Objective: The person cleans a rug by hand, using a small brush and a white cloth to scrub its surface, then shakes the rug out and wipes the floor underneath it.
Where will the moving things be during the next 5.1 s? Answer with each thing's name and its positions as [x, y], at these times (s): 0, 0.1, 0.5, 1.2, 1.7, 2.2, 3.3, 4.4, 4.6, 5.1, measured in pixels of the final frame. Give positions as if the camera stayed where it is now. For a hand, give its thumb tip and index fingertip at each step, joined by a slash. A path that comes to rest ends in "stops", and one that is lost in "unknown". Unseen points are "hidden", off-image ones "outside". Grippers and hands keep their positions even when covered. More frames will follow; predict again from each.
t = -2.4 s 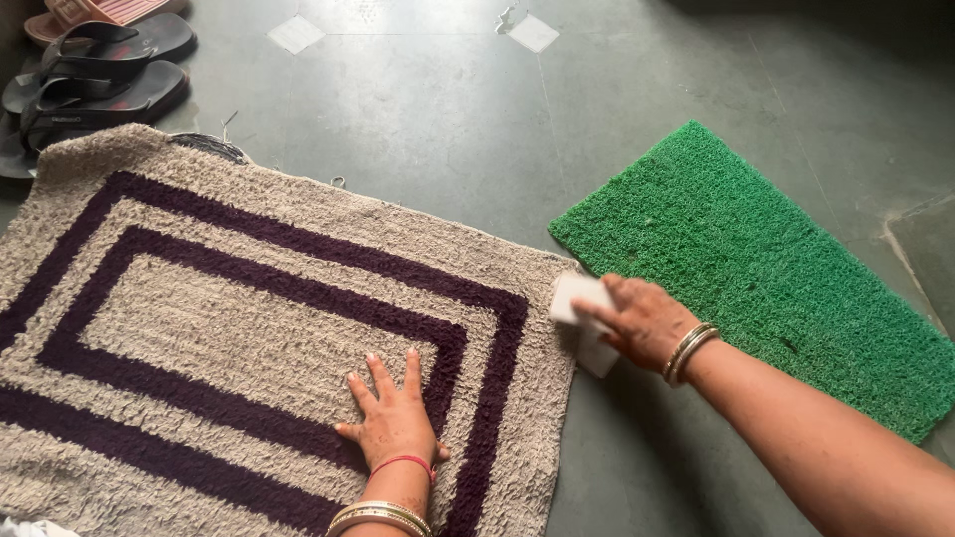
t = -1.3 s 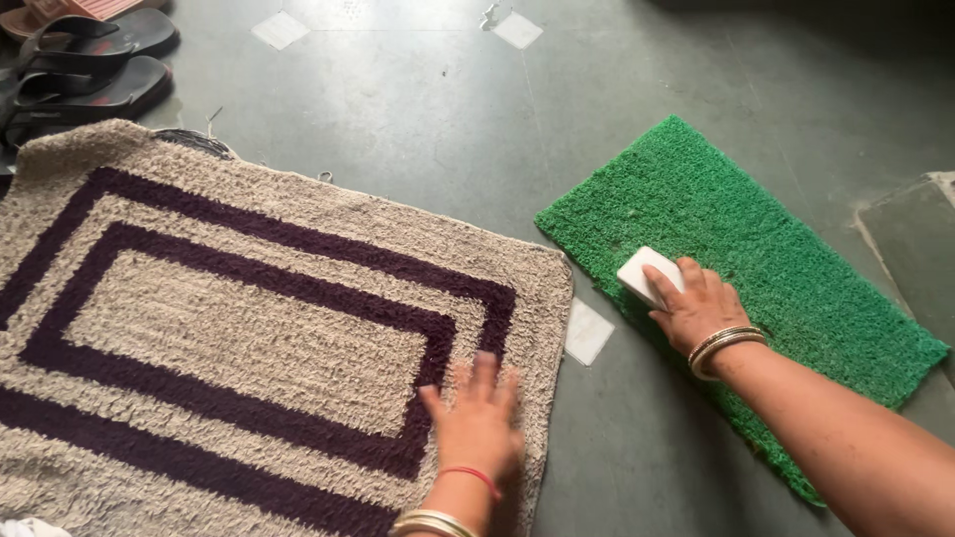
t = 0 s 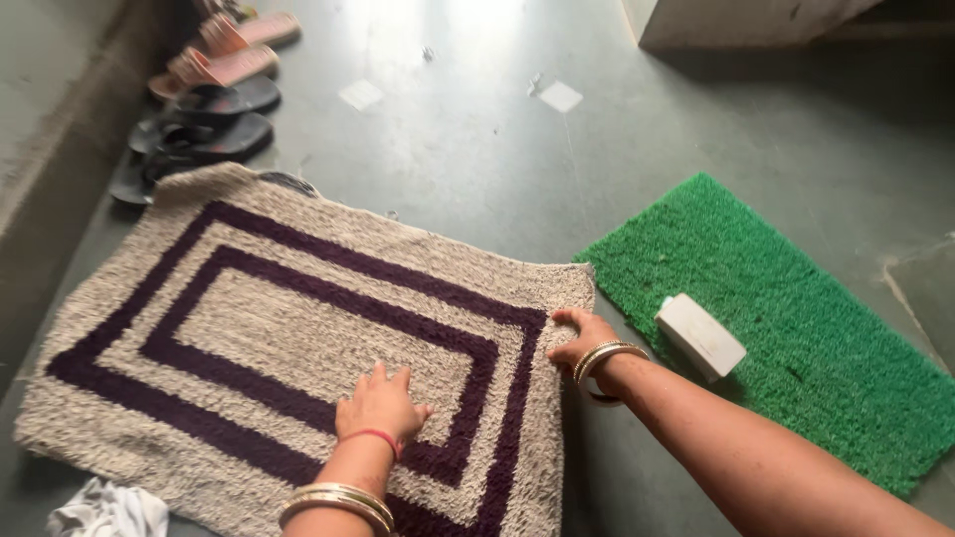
beige rug with purple rectangles: [310, 348] [308, 355] [247, 364] [303, 381] [290, 396] [268, 386] [232, 376] [258, 375] [253, 376] [236, 363]
left hand: [433, 410]/[407, 372] [433, 381]/[402, 339] [458, 226]/[373, 144] [201, 78]/[157, 61] [327, 311]/[294, 298] [431, 231]/[446, 181] [236, 87]/[181, 78] [450, 321]/[432, 264] [378, 286]/[397, 262] [372, 202]/[382, 200]
right hand: [549, 354]/[553, 322] [540, 343]/[547, 298] [469, 306]/[501, 233] [425, 261]/[467, 181] [451, 232]/[489, 155] [445, 225]/[473, 148] [436, 229]/[475, 155] [472, 222]/[517, 168] [451, 219]/[493, 149] [401, 282]/[450, 222]

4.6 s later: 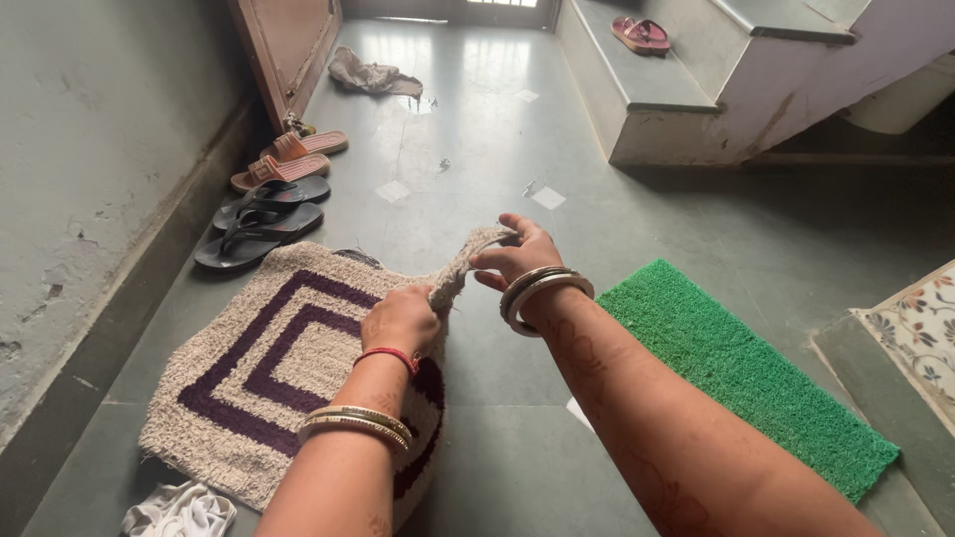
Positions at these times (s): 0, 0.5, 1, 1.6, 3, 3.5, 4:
beige rug with purple rectangles: [328, 365] [317, 356] [329, 355] [369, 323] [426, 291] [426, 286] [416, 282]
left hand: [418, 305]/[430, 293] [424, 246]/[428, 247] [502, 258]/[488, 246] [351, 372]/[311, 367] [406, 181]/[420, 178] [413, 163]/[415, 152] [396, 147]/[389, 121]
right hand: [473, 258]/[499, 218] [436, 302]/[468, 267] [445, 273]/[444, 290] [486, 217]/[474, 227] [561, 151]/[609, 121] [572, 145]/[580, 137] [511, 197]/[506, 196]

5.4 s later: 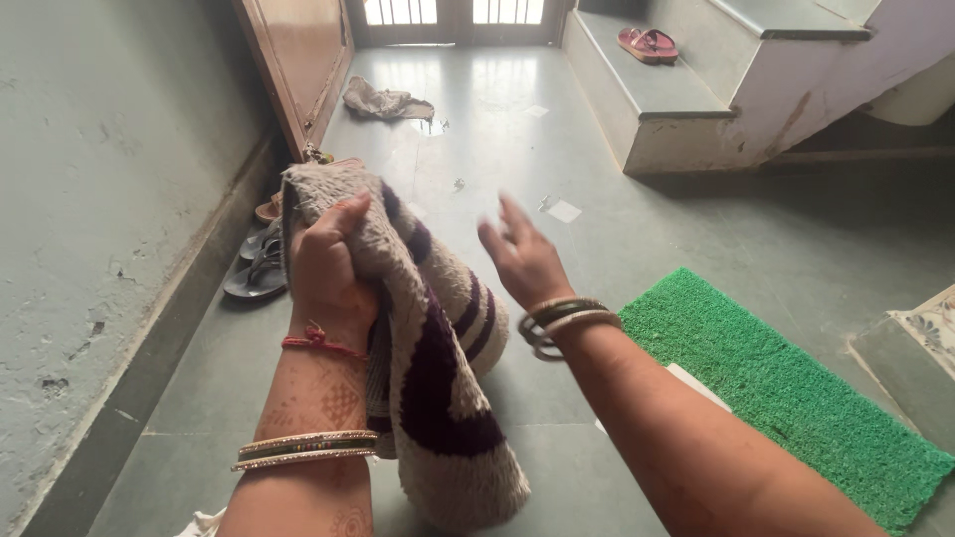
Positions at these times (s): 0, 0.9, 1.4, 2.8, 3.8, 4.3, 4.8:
beige rug with purple rectangles: [425, 328] [456, 309] [463, 307] [421, 294] [424, 353] [426, 335] [359, 229]
left hand: [360, 193]/[376, 182] [395, 249]/[360, 203] [326, 344]/[329, 340] [143, 171]/[155, 183] [150, 290]/[155, 311] [227, 297]/[235, 289] [186, 282]/[190, 276]
right hand: [480, 232]/[503, 197] [506, 197]/[473, 154] [525, 159]/[516, 136] [566, 234]/[581, 136] [631, 261]/[612, 253] [595, 237]/[586, 229] [633, 201]/[633, 198]

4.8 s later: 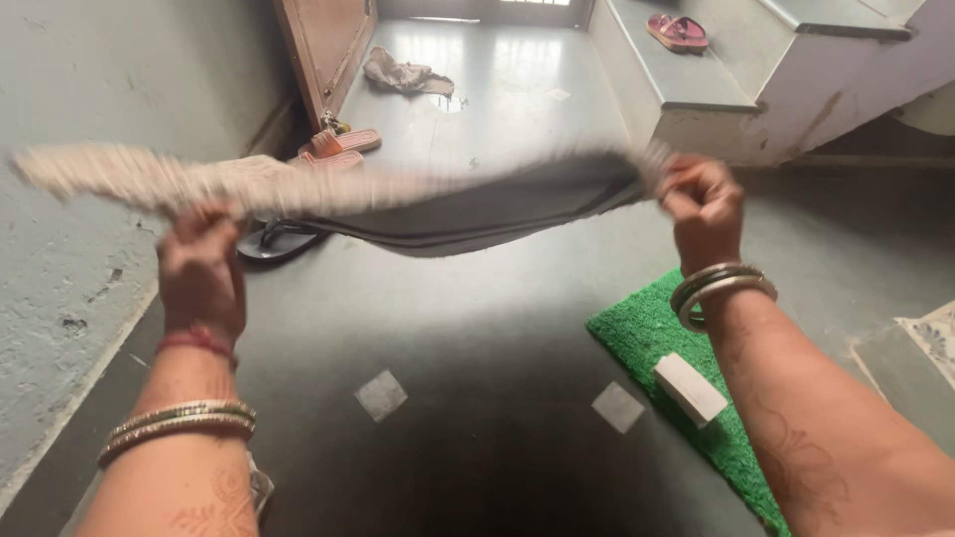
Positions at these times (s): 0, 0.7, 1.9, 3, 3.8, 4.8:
beige rug with purple rectangles: [395, 197] [454, 384] stops
white cloth: [258, 489] hidden outside [85, 428] [423, 329] [371, 374]
left hand: [234, 233]/[238, 227] [313, 420]/[306, 395] outside [122, 317]/[116, 335] [443, 325]/[408, 267] [389, 422]/[380, 382]
right hand: [670, 188]/[670, 185] [559, 389]/[551, 374] [308, 493]/[289, 469] [292, 400]/[291, 383] [444, 291]/[438, 275] [381, 390]/[381, 350]

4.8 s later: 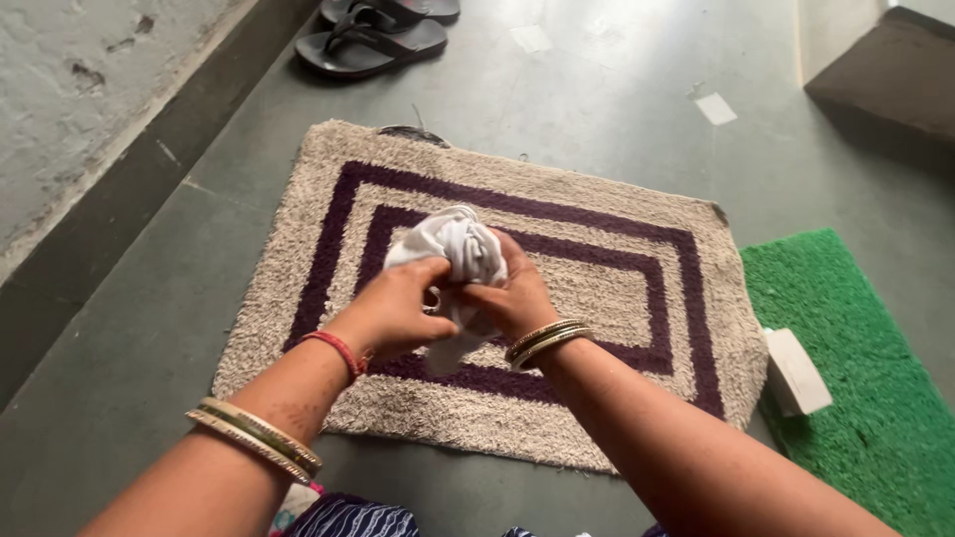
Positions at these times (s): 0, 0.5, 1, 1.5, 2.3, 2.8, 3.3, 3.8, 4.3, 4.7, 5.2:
white cloth: [452, 261] [380, 336] [539, 275] [430, 309] [403, 319] [559, 249] [376, 314] [572, 253] [345, 298] [468, 240] [353, 296]
left hand: [451, 322]/[447, 270] [333, 393]/[341, 363] [308, 396]/[333, 354] [312, 389]/[315, 385] [312, 410]/[324, 348] [312, 422]/[318, 346] [309, 421]/[313, 364] [264, 376]/[276, 325] [292, 416]/[292, 357] [294, 412]/[297, 341] [309, 392]/[289, 333]
right hand: [452, 283]/[460, 231] [406, 348]/[381, 314] [526, 298]/[546, 265] [422, 366]/[404, 322] [382, 371]/[369, 358] [525, 276]/[530, 255] [406, 375]/[378, 336] [602, 254]/[603, 272] [379, 341]/[359, 319] [495, 286]/[503, 265] [346, 332]/[336, 327]

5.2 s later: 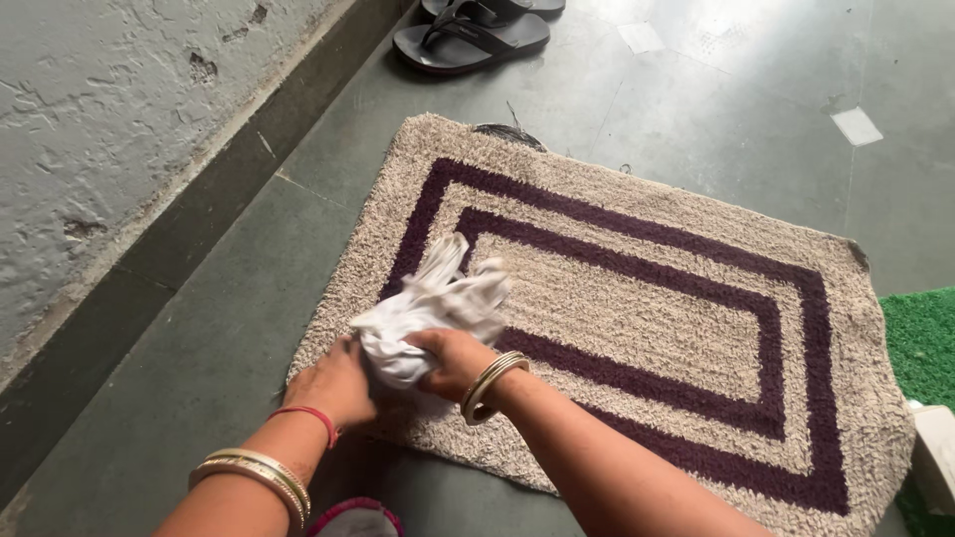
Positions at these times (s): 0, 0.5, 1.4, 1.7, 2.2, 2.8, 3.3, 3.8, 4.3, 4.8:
white cloth: [430, 313] [410, 290] [469, 292] [348, 280] [505, 275] [470, 271] [383, 276] [481, 319] [343, 280] [440, 282]
left hand: [380, 413]/[363, 345] [379, 282]/[415, 267] [482, 320]/[514, 302] [375, 296]/[335, 288] [519, 298]/[539, 273] [478, 295]/[485, 272] [378, 311]/[398, 288] [481, 360]/[507, 346] [350, 308]/[364, 276] [414, 307]/[436, 288]
right hand: [420, 352]/[410, 343] [421, 327]/[407, 285] [554, 369]/[527, 292] [567, 364]/[526, 289] [550, 356]/[530, 308] [560, 351]/[528, 294] [571, 357]/[525, 288] [557, 357]/[526, 287] [567, 356]/[527, 287] [560, 368]/[526, 291]

